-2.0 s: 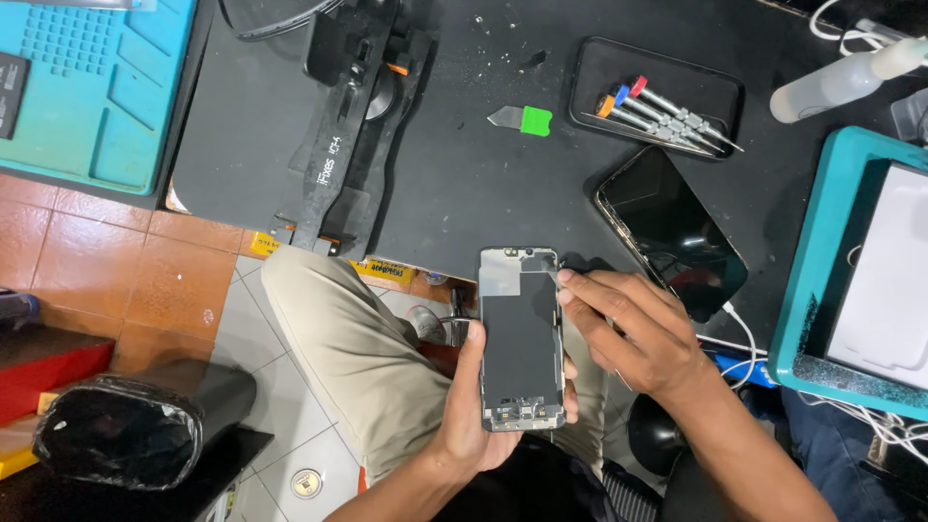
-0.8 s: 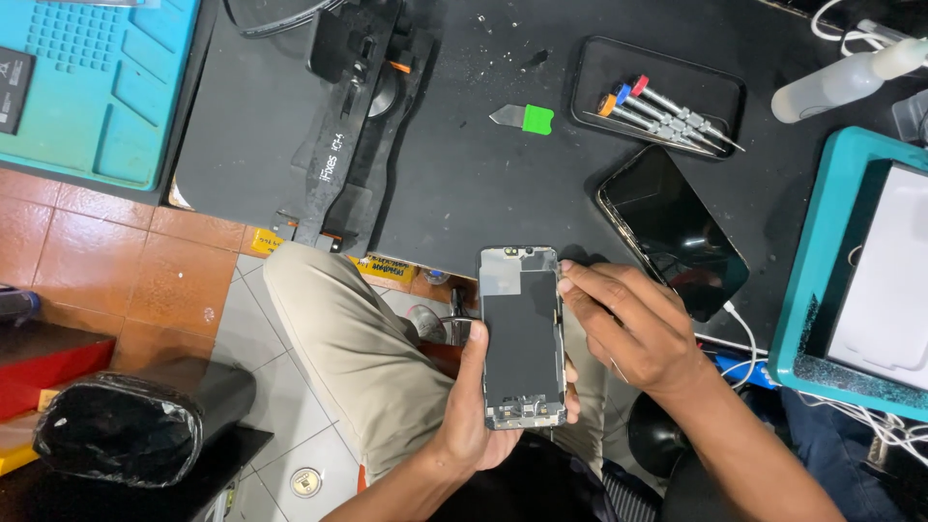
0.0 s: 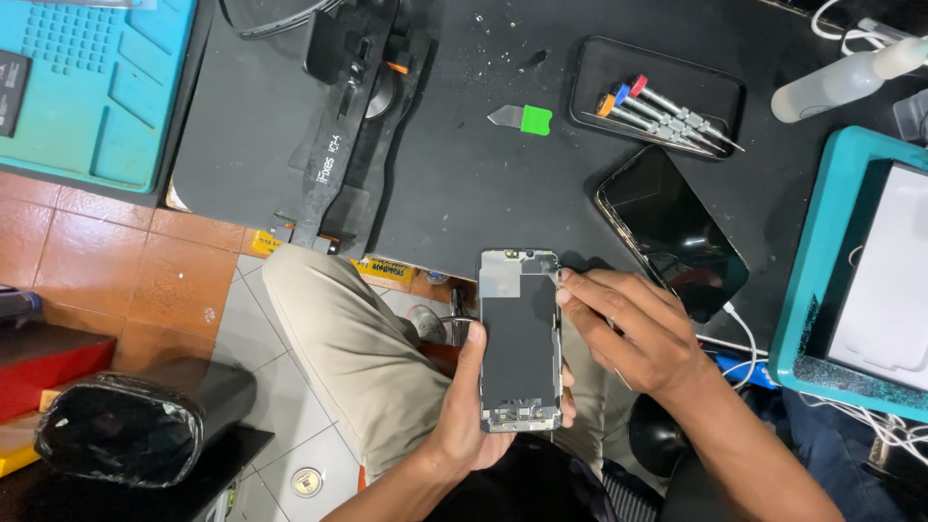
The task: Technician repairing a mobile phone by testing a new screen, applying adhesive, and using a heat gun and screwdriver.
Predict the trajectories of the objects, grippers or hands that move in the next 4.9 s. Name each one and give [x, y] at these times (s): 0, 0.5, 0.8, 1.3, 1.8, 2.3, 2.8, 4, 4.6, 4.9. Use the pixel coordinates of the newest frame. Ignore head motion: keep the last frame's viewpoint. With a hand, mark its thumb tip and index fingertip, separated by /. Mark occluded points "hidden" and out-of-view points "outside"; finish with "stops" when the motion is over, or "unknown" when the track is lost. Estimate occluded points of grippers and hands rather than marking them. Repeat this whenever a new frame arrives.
metal tweezers: [590, 326] [589, 322] [586, 326] [587, 327] [589, 324] [588, 322] [661, 326] [805, 202] stops
translucent squeeze bottle: [840, 81] [840, 81] [840, 81] [840, 81] [840, 81] [840, 81] [840, 81] [704, 243] [654, 265] [650, 266]
left hand: [475, 323]/[562, 356] [476, 323]/[563, 354] [472, 318]/[561, 351] [474, 317]/[561, 353] [476, 321]/[563, 358] [476, 323]/[564, 354] [470, 316]/[557, 349] [460, 306]/[555, 338] [464, 319]/[567, 357] [465, 320]/[568, 357]
right hand: [564, 288]/[570, 297] [563, 285]/[568, 294] [565, 290]/[567, 298] [565, 296]/[567, 302] [567, 287]/[566, 295] [564, 285]/[564, 293] [627, 343]/[618, 325] [675, 272]/[720, 203] [661, 258]/[639, 247] [668, 260]/[635, 248]

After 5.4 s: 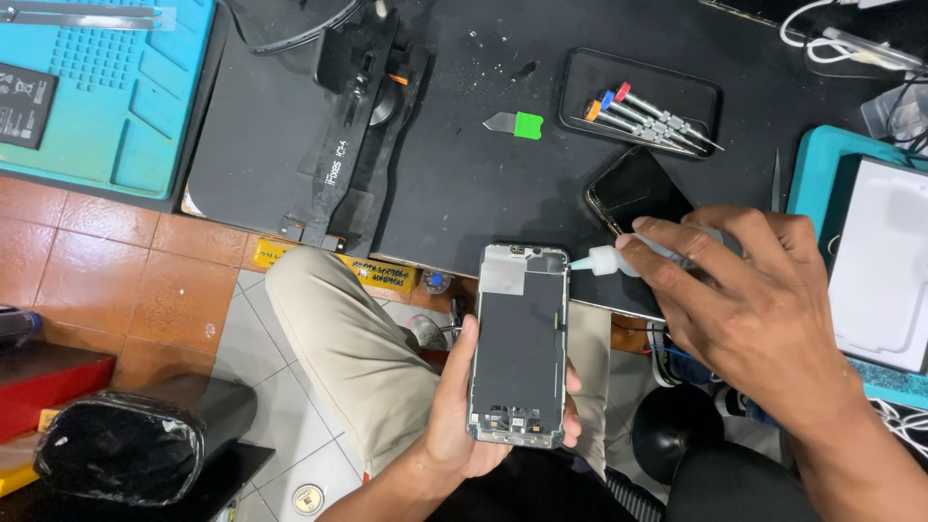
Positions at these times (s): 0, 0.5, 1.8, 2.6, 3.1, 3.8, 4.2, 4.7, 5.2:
phone screen assembly: [519, 345] [512, 340] [527, 326] stops
metal tweezers: [776, 196] [776, 196] [766, 220] [628, 297] [617, 297] [610, 298] [608, 301] [605, 307] [600, 307]
translucent squeeze bottle: [644, 258] [721, 229] [828, 85] stops
left hand: [470, 318]/[569, 351] [463, 315]/[559, 350] [486, 304]/[564, 317] [481, 301]/[564, 332] [478, 300]/[562, 333] [478, 298]/[558, 325] [478, 297]/[560, 325] [483, 301]/[562, 335] [483, 302]/[563, 341]
right hand: [665, 253]/[626, 243] [712, 246]/[717, 205] [775, 251]/[776, 195] [599, 306]/[599, 311] [588, 301]/[590, 302] [587, 304]/[591, 300] [584, 307]/[592, 309] [581, 300]/[591, 310] [582, 297]/[587, 304]

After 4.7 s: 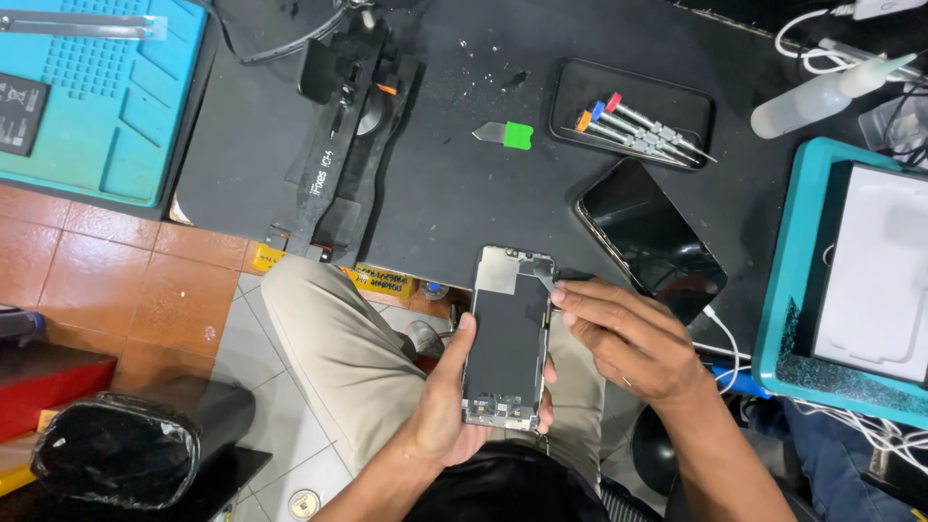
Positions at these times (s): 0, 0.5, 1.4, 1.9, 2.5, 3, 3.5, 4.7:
right hand: [565, 314]/[576, 325] [565, 312]/[572, 318] [572, 318]/[572, 324] [571, 317]/[575, 328] [569, 314]/[567, 316] [565, 307]/[571, 317] [567, 315]/[564, 319] [564, 309]/[560, 308]

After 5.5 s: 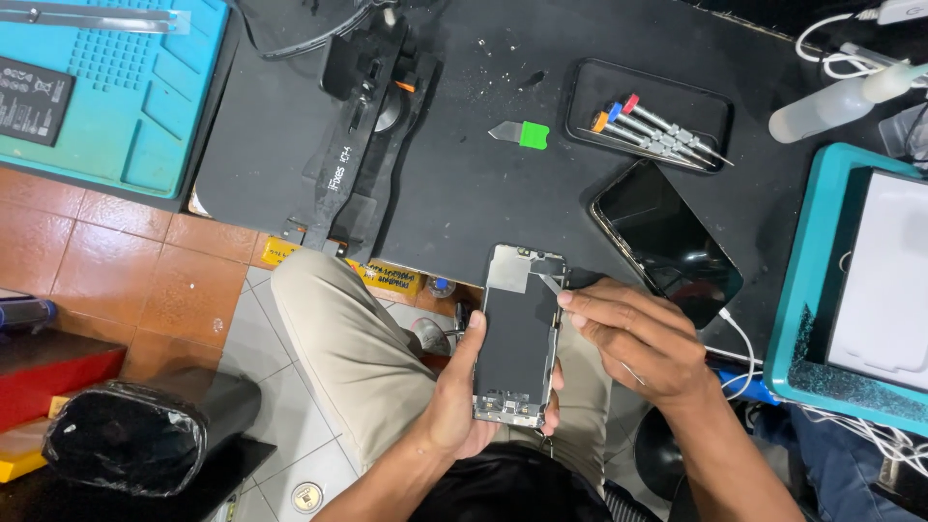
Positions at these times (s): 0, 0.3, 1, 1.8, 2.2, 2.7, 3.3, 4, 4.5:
metal tweezers: [592, 328] [590, 328] [584, 322] [587, 322] [590, 329] [583, 323] [582, 324] [582, 323] [765, 304]
right hand: [571, 312]/[574, 315] [571, 310]/[570, 315] [575, 309]/[574, 315] [575, 307]/[571, 309] [571, 310]/[572, 316] [574, 313]/[573, 319] [575, 316]/[570, 318] [573, 313]/[571, 318] [747, 294]/[761, 286]

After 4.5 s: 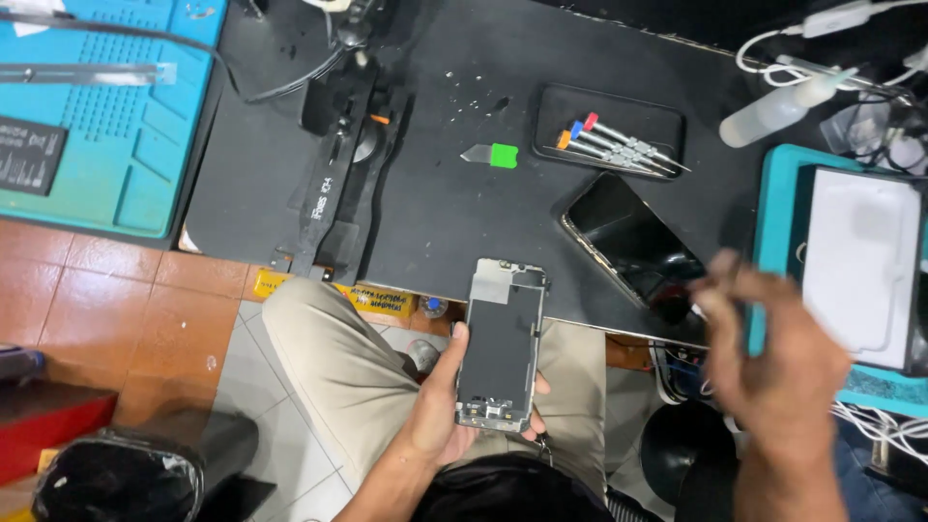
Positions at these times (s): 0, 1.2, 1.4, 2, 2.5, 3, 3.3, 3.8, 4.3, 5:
phone screen assembly: [500, 345] [486, 283] [486, 267] [480, 248] stops
metal tweezers: [732, 297] hidden hidden [721, 203] stops
blue-capped screwdriver: [619, 152] [652, 109] [698, 180] [615, 267] [615, 261] [612, 261] [595, 250] [591, 246] [579, 242] [586, 245]
left hand: [462, 325]/[540, 361] [467, 319]/[462, 257] [463, 288]/[467, 228] [501, 291]/[491, 204] [494, 286]/[487, 210] [492, 286]/[484, 212] [494, 285]/[484, 212] [488, 287]/[487, 227] [517, 274]/[509, 265] [528, 258]/[521, 254]
right hand: [710, 288]/[722, 280] [650, 118]/[634, 87] [669, 185]/[722, 182] [601, 267]/[668, 288] [596, 256]/[664, 275] [595, 257]/[660, 277] [585, 258]/[636, 256] [570, 249]/[635, 244] [578, 258]/[616, 234] [575, 259]/[626, 241]

